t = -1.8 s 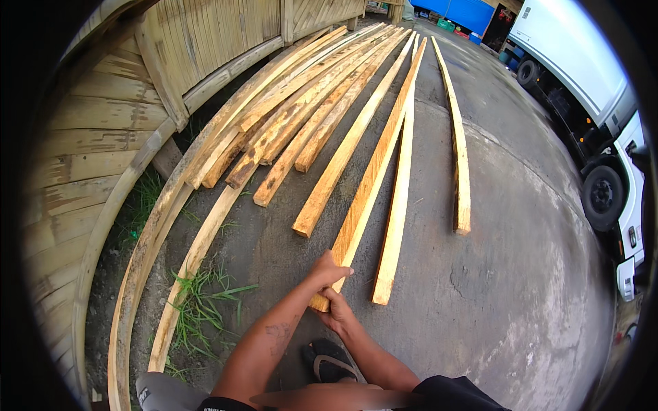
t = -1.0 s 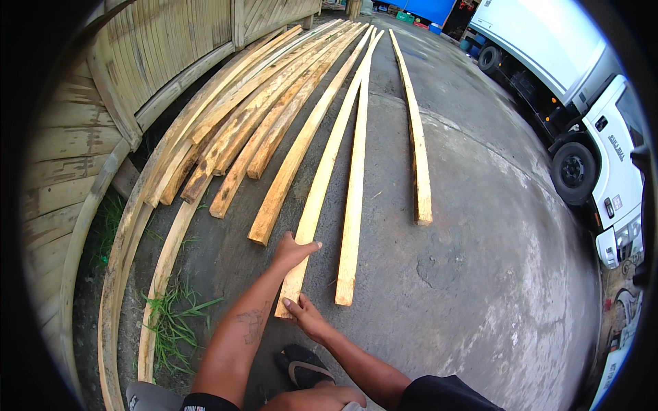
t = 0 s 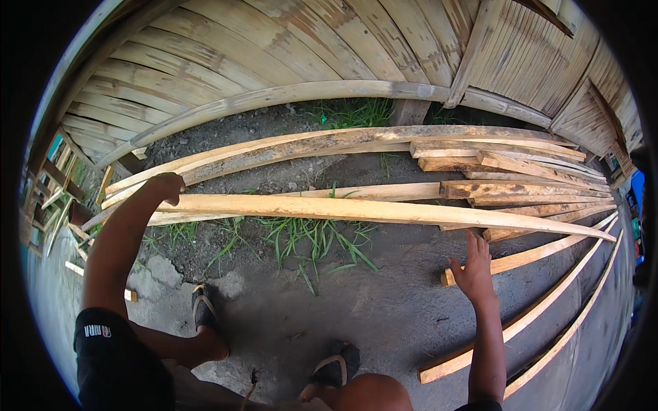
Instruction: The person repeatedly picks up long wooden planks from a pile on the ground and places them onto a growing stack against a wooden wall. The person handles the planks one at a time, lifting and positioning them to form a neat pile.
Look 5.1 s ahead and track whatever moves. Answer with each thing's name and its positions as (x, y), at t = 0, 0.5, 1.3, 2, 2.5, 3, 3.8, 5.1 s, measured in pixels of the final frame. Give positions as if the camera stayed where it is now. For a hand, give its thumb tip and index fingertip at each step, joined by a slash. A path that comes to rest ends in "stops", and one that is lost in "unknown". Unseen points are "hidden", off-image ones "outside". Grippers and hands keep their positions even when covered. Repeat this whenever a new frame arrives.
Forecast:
long pale yellow plank: (411, 214) (399, 220) (283, 252) (267, 282) (401, 286) (379, 287) (346, 148) (429, 164)
left hand: (171, 208)/(180, 192) (362, 229)/(368, 210) (255, 268)/(259, 248) (223, 256)/(222, 246) (310, 297)/(312, 281) (275, 295)/(276, 281) (245, 182)/(243, 145) (406, 203)/(409, 189)
right hand: (454, 261)/(469, 231) (424, 263)/(425, 241) (345, 237)/(342, 219) (338, 238)/(344, 228) (453, 281)/(460, 296) (428, 271)/(428, 274) (365, 152)/(373, 163) (387, 213)/(389, 212)

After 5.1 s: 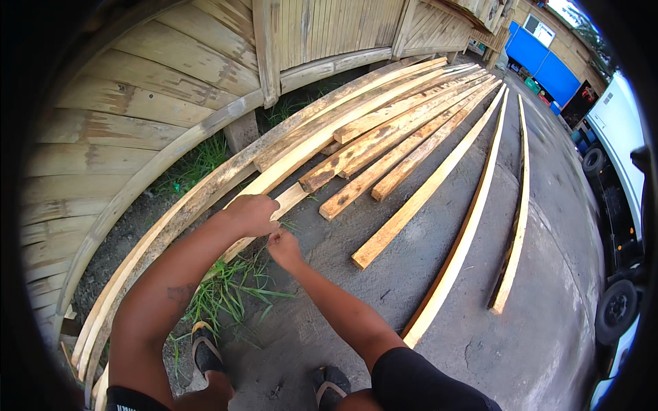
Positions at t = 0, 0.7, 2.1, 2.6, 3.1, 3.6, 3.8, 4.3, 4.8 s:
long pale yellow plank: (262, 185) (294, 153) stops
plank with a reddish-brown side: (447, 167) (462, 158) (480, 180) stops
yellow plank with dark blotches: (386, 130) (386, 130) (386, 130) (386, 130) (397, 118) (454, 151) (455, 158) (446, 169) (457, 175)
left hand: (272, 228)/(270, 210) (306, 187)/(303, 189) (286, 182)/(290, 171) (271, 196)/(271, 165) (271, 193)/(270, 166) (271, 192)/(271, 165) (271, 191)/(271, 165) (269, 195)/(270, 166) (265, 192)/(270, 169)
right hand: (270, 240)/(272, 237) (386, 276)/(390, 277) (404, 294)/(421, 299) (342, 195)/(343, 203) (330, 171)/(344, 183) (417, 230)/(407, 233) (408, 257)/(396, 259) (372, 240)/(404, 231) (343, 186)/(349, 182)

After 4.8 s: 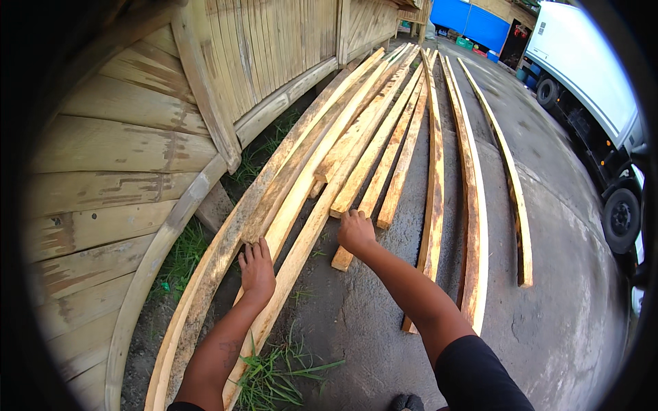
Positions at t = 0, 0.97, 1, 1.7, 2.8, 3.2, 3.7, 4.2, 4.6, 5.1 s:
rough grey-brown plank: (382, 137) (385, 135) (383, 133) (389, 124) (458, 183) (462, 186) (455, 184) (470, 193) (457, 195) (331, 267)
left hand: (264, 265)/(259, 238) (264, 273)/(260, 241) (263, 271)/(260, 240) (267, 269)/(261, 241) (426, 277)/(418, 280) (438, 298)/(426, 293) (417, 302)/(391, 286) (451, 282)/(439, 286) (441, 289)/(431, 292) (255, 408)/(238, 390)
right hand: (344, 228)/(347, 221) (337, 211)/(347, 199) (336, 206)/(350, 192) (351, 192)/(374, 189) (401, 312)/(403, 302) (427, 332)/(412, 329) (382, 337)/(388, 330) (427, 341)/(418, 331) (405, 342)/(397, 335) (364, 262)/(360, 263)

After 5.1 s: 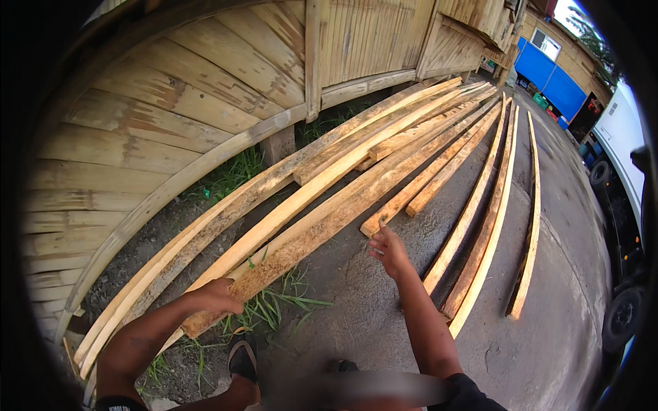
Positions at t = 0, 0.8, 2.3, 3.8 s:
rough grey-brown plank: (360, 200) (269, 303) (317, 243) (356, 213)
left hand: (236, 309)/(229, 292) (275, 320)/(262, 294) (274, 294)/(272, 282) (304, 214)/(297, 185)
right hand: (383, 223)/(379, 229) (238, 320)/(237, 321) (355, 289)/(354, 282) (376, 197)/(383, 199)

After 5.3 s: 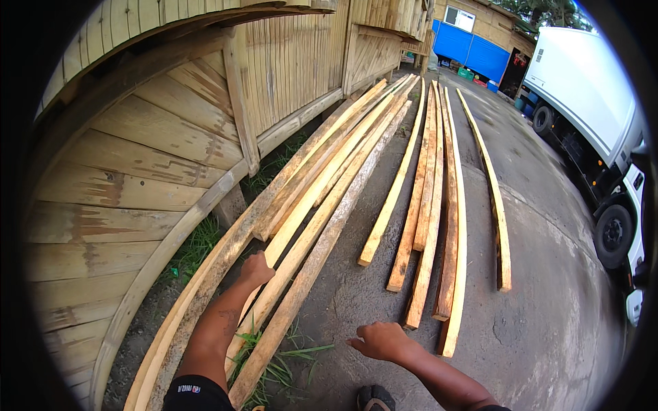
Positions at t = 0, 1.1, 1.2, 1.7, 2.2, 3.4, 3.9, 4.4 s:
long pale yellow plank: (283, 236) (232, 235) (232, 235) (246, 210) (248, 209) (261, 289) stops
dark speckled brown plank: (327, 175) (327, 175) (327, 175) (342, 159) (421, 163) (373, 187) (328, 213) (307, 275)
left hand: (269, 271)/(260, 258) (196, 307)/(187, 296) (195, 310)/(186, 298) (189, 318)/(184, 305) (192, 310)/(173, 293) (352, 261)/(338, 254) (283, 326)/(266, 315) (224, 333)/(207, 322)
right hand: (351, 343)/(367, 341) (310, 240)/(316, 245) (297, 230)/(306, 232) (290, 217)/(290, 225) (431, 224)/(416, 231) (381, 260)/(371, 263) (363, 174)/(361, 192) (307, 251)/(305, 253)

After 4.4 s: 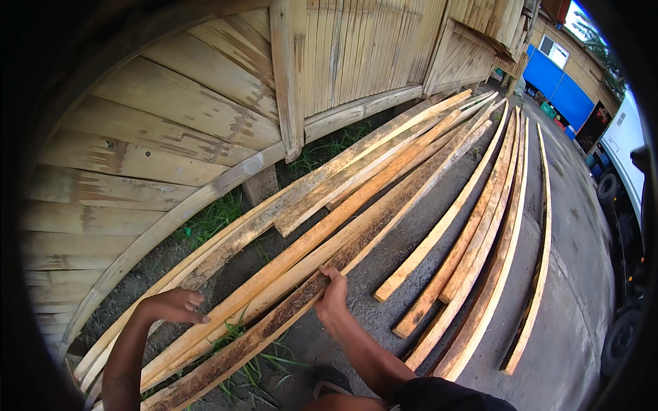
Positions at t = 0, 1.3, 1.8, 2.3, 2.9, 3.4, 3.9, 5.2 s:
long pale yellow plank: (288, 260) (288, 260) (288, 260) (288, 260) (288, 260) (288, 260) (288, 260) (273, 283)
dark speckled brown plank: (319, 283) (187, 341) (290, 293) (290, 293) (290, 293) (292, 299) (297, 299) (332, 312)
left hand: (205, 322)/(197, 300) (142, 394)/(135, 376) (138, 349)/(130, 340) (254, 333)/(244, 310) (246, 337)/(241, 311) (225, 365)/(222, 340) (230, 369)/(219, 344) (250, 328)/(233, 311)
right hand: (323, 265)/(321, 266) (301, 272)/(282, 256) (210, 341)/(197, 327) (336, 264)/(321, 250) (318, 264)/(311, 254) (308, 297)/(293, 287) (329, 282)/(315, 272) (311, 264)/(304, 256)

